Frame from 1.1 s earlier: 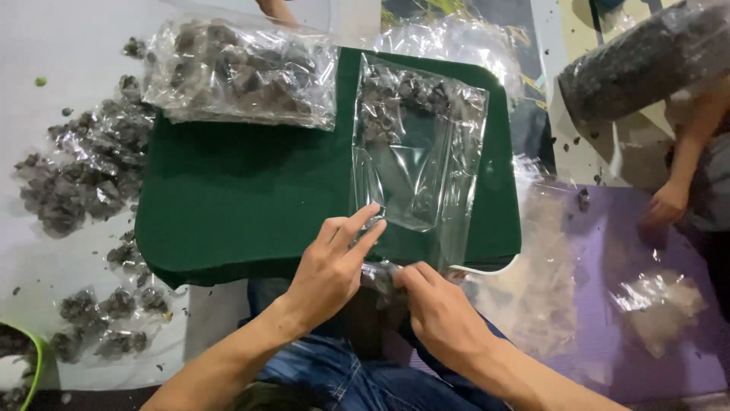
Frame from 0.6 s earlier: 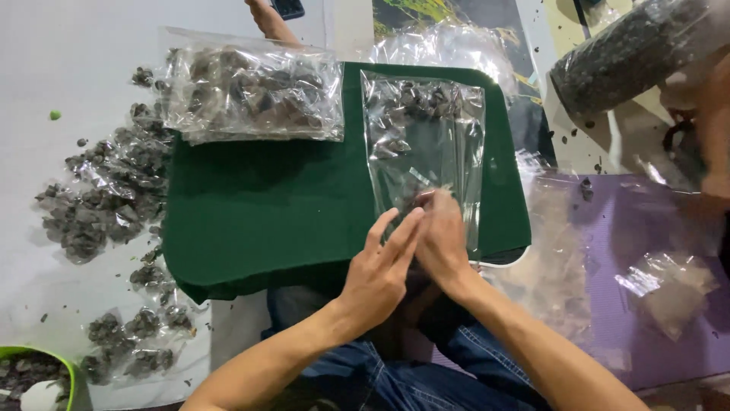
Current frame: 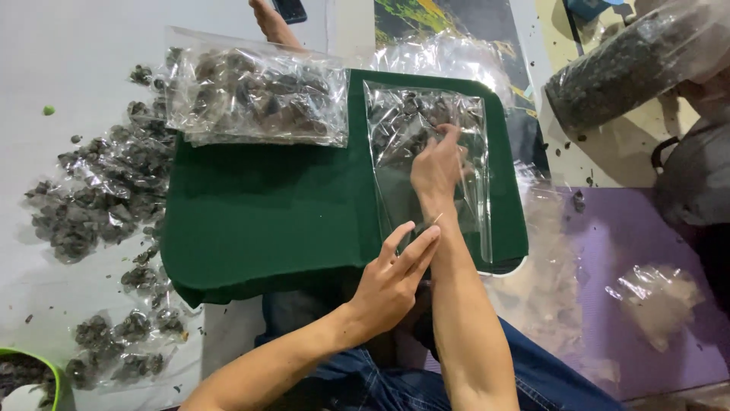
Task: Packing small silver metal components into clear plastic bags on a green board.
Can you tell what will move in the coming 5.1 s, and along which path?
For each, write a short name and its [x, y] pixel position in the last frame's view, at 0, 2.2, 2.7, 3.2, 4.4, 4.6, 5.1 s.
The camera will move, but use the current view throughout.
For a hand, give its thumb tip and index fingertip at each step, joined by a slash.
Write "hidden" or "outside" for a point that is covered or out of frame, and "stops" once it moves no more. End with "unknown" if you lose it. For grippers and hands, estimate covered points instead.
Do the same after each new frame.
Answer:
large clear plastic bag: [429, 177] [410, 170] stops
small clear packet of metal parts: hidden [120, 288] [123, 279] [195, 267] [435, 292] [437, 304] [422, 312]
left hand: [410, 258]/[442, 230] [143, 289]/[120, 296] [135, 281]/[138, 286] [172, 280]/[185, 279] [419, 290]/[437, 280] [429, 338]/[446, 303] [397, 273]/[404, 256]

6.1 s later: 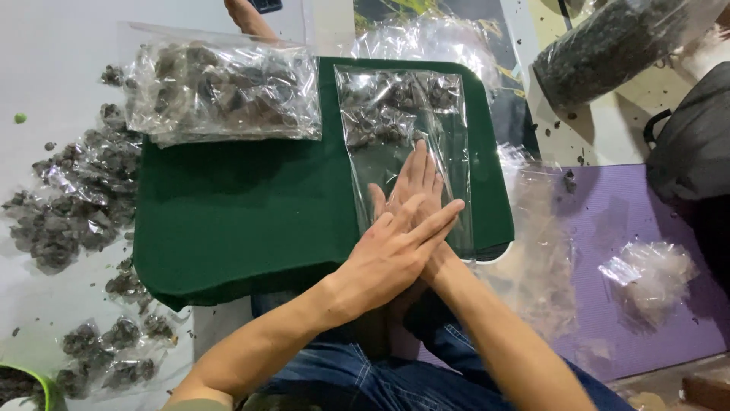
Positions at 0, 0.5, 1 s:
small clear packet of metal parts: [417, 146] [431, 125] [420, 121]
left hand: [428, 231]/[449, 206] [423, 231]/[447, 214] [418, 245]/[448, 217]
right hand: [367, 190]/[415, 152] [389, 152]/[433, 124] [393, 157]/[403, 127]

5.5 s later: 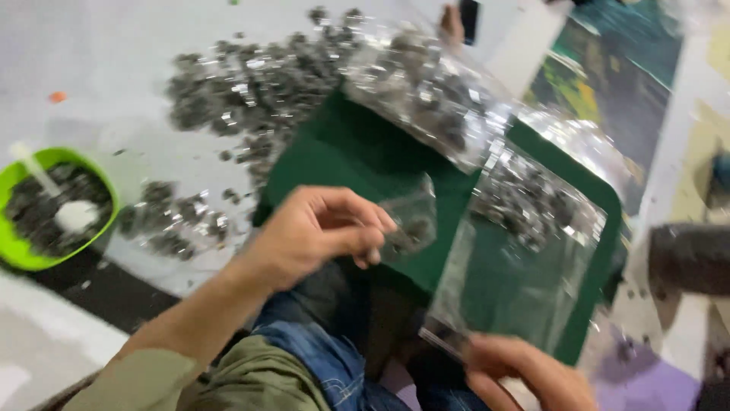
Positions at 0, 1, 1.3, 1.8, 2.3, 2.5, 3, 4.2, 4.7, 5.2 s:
small clear packet of metal parts: [407, 226] [496, 321] [498, 331] [499, 331] [497, 337] [497, 331] [490, 336] [503, 338] [502, 336] [504, 311]
small dark round metal piece: hidden [554, 314] [536, 313] [529, 315] [516, 327] [525, 322] [532, 323] [523, 327] [522, 322] [529, 314]
left hand: [375, 239]/[374, 235] [509, 301]/[499, 297] [516, 310]/[505, 304] [511, 314]/[505, 306] [508, 315]/[517, 316] [505, 315]/[507, 307] [502, 322]/[507, 300] [503, 339]/[521, 302] [500, 321]/[523, 294] [512, 324]/[525, 307]
right hand: [476, 381]/[474, 348] [555, 337]/[563, 311] [536, 336]/[540, 308] [535, 336]/[531, 315] [526, 346]/[515, 327] [538, 342]/[528, 326] [538, 343]/[539, 325] [531, 342]/[534, 331] [534, 337]/[533, 329] [542, 330]/[537, 320]

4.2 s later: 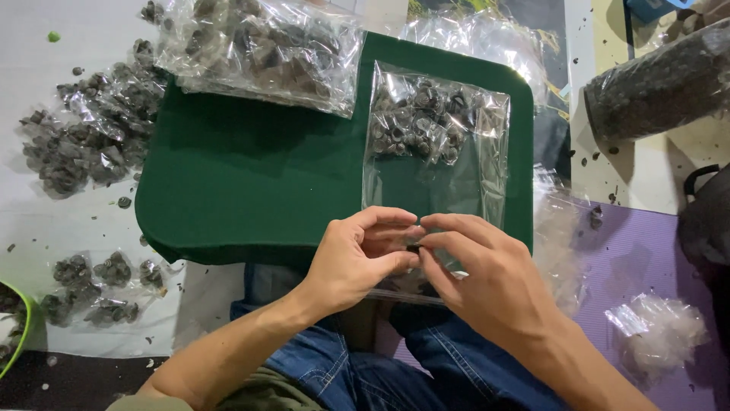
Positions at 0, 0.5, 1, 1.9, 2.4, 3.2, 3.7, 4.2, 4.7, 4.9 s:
small clear packet of metal parts: [405, 265] [407, 263] [398, 239] [404, 231] [405, 238] [408, 239] [420, 225] [411, 219] [416, 216] [419, 211]
small dark round metal piece: [414, 247] [419, 242] [421, 231] [429, 229] hidden hidden hidden hidden hidden hidden
left hand: [409, 266]/[414, 223] [402, 249]/[413, 214] [409, 248]/[414, 226] [404, 252]/[407, 255] [406, 252]/[412, 251] [407, 249]/[398, 250] [421, 219]/[424, 217] [407, 188]/[422, 197] [409, 188]/[425, 186] [411, 195]/[417, 196]
right hand: [428, 257]/[424, 246] [433, 251]/[432, 244] [437, 241]/[431, 234] [442, 238]/[440, 227] [438, 255]/[420, 243] [429, 253]/[425, 245] [439, 227]/[433, 220] [444, 214]/[485, 156] [438, 219]/[429, 189] [439, 221]/[432, 188]

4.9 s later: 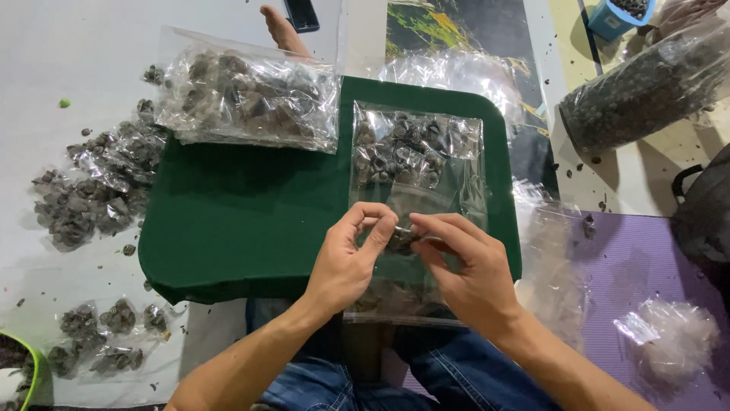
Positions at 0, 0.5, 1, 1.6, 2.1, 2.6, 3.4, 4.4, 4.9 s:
large clear plastic bag: [416, 205] [416, 205] [416, 205] [429, 206] [430, 210] [444, 206] [433, 211] [432, 210] [410, 214]
small clear packet of metal parts: [398, 236] [402, 233] [472, 260] [469, 408] [431, 349] [464, 226] [471, 188] hidden hidden
left hand: [389, 222]/[396, 222] [389, 224]/[389, 212] [419, 299]/[423, 257] [416, 305]/[419, 286] [413, 283]/[427, 270] [465, 270]/[470, 254] [456, 298]/[462, 273] [447, 280]/[450, 272] [400, 295]/[409, 289]
right hand: [418, 243]/[407, 214] [411, 262]/[403, 228] [489, 264]/[482, 234] [482, 398]/[469, 403] [456, 355]/[428, 342] [442, 249]/[478, 208] [459, 197]/[482, 175] [465, 259]/[477, 217] unknown

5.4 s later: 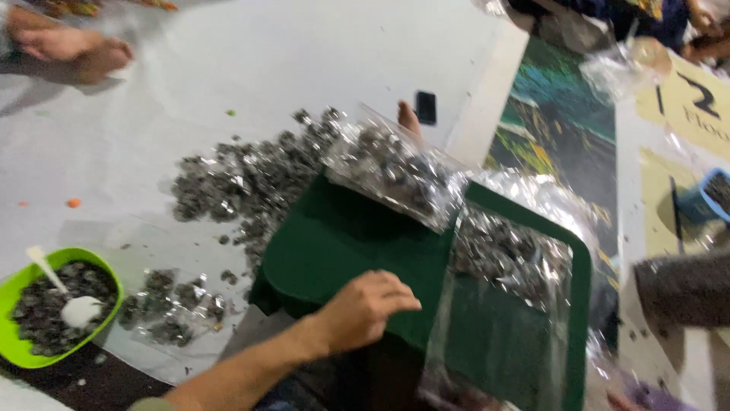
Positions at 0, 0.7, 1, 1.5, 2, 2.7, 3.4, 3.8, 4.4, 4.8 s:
large clear plastic bag: [504, 311] [521, 307] [513, 311] [506, 317] [524, 280] [533, 276] [542, 280] [534, 281] [537, 277] [525, 280]
left hand: [384, 306]/[416, 306] [442, 292]/[454, 286] [428, 294]/[438, 288] [435, 301]/[450, 294] [445, 288]/[451, 282] [460, 244]/[460, 261] [476, 244]/[475, 208] [506, 242]/[500, 217] [495, 245]/[477, 202] [486, 234]/[479, 194]
right hand: outside/[625, 377] outside/[556, 353] [532, 398]/[558, 347] [544, 375]/[534, 348] [567, 365]/[544, 351] [584, 315]/[562, 319] [576, 311]/[565, 314] [576, 310]/[567, 313] [581, 309]/[572, 318] [572, 306]/[584, 308]

